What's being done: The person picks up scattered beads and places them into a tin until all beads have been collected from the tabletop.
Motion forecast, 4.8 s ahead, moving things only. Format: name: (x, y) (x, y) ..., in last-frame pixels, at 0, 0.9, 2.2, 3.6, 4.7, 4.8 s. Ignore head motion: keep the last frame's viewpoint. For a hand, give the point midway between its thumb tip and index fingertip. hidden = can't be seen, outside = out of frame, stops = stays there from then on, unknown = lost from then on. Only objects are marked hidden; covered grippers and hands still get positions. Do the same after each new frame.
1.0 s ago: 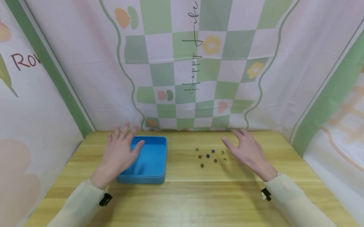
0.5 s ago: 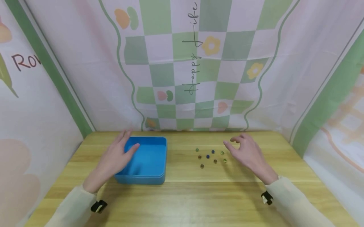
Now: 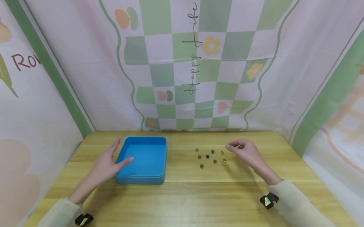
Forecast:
left hand: (134, 147) (130, 166) stops
right hand: (234, 145) (233, 151) (232, 159) stops

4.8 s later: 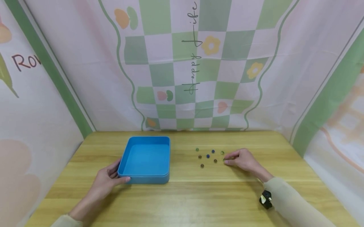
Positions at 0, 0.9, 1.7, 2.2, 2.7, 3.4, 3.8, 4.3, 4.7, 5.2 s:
green glass bead: (224, 160) (223, 156) (217, 152) (209, 149) (201, 147) (191, 145) (185, 144) (178, 144) (173, 144) (167, 145)
right hand: (232, 161) (231, 156) (224, 153) (217, 149) (209, 147) (199, 146) (193, 144) (186, 145) (181, 144) (175, 145)

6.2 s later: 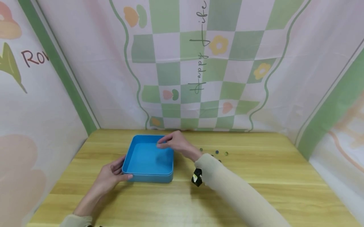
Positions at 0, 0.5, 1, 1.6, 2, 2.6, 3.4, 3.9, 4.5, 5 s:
green glass bead: (157, 145) (152, 145) (146, 147) (145, 148) (144, 149) (144, 152) (142, 157) stops
right hand: (165, 145) (160, 146) (155, 147) (154, 149) (153, 149) (152, 151) (157, 144) (182, 141) (205, 145) (217, 149)

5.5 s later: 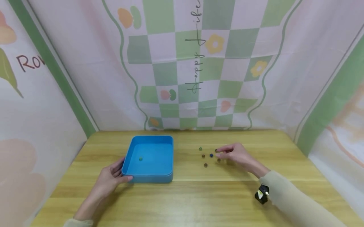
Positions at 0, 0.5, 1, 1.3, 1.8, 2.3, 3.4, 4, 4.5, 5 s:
brown glass bead: (219, 160) (219, 160) (219, 160) (219, 160) (219, 160) (219, 160) (217, 160) (217, 159) (215, 157) (211, 155)
right hand: (224, 153) (227, 156) (228, 158) (228, 158) (227, 158) (226, 160) (225, 161) (224, 161) (223, 157) (218, 155)

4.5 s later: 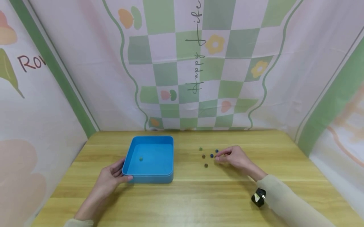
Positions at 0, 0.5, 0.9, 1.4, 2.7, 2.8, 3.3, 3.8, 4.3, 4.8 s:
brown glass bead: (216, 158) (211, 155) (207, 153) (197, 151) (168, 146) (166, 147) (161, 148) (157, 148) (155, 149) (154, 156)
right hand: (223, 158) (219, 155) (214, 154) (205, 152) (176, 147) (175, 147) (169, 149) (166, 149) stops

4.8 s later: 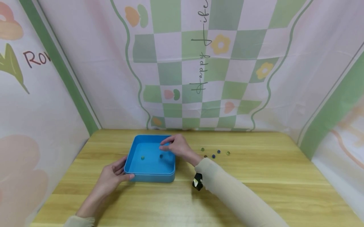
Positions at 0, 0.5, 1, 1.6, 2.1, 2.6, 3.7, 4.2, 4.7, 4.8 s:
right hand: (167, 147) (172, 143) (187, 138) (206, 141) (220, 144) (232, 147) (236, 152) stops

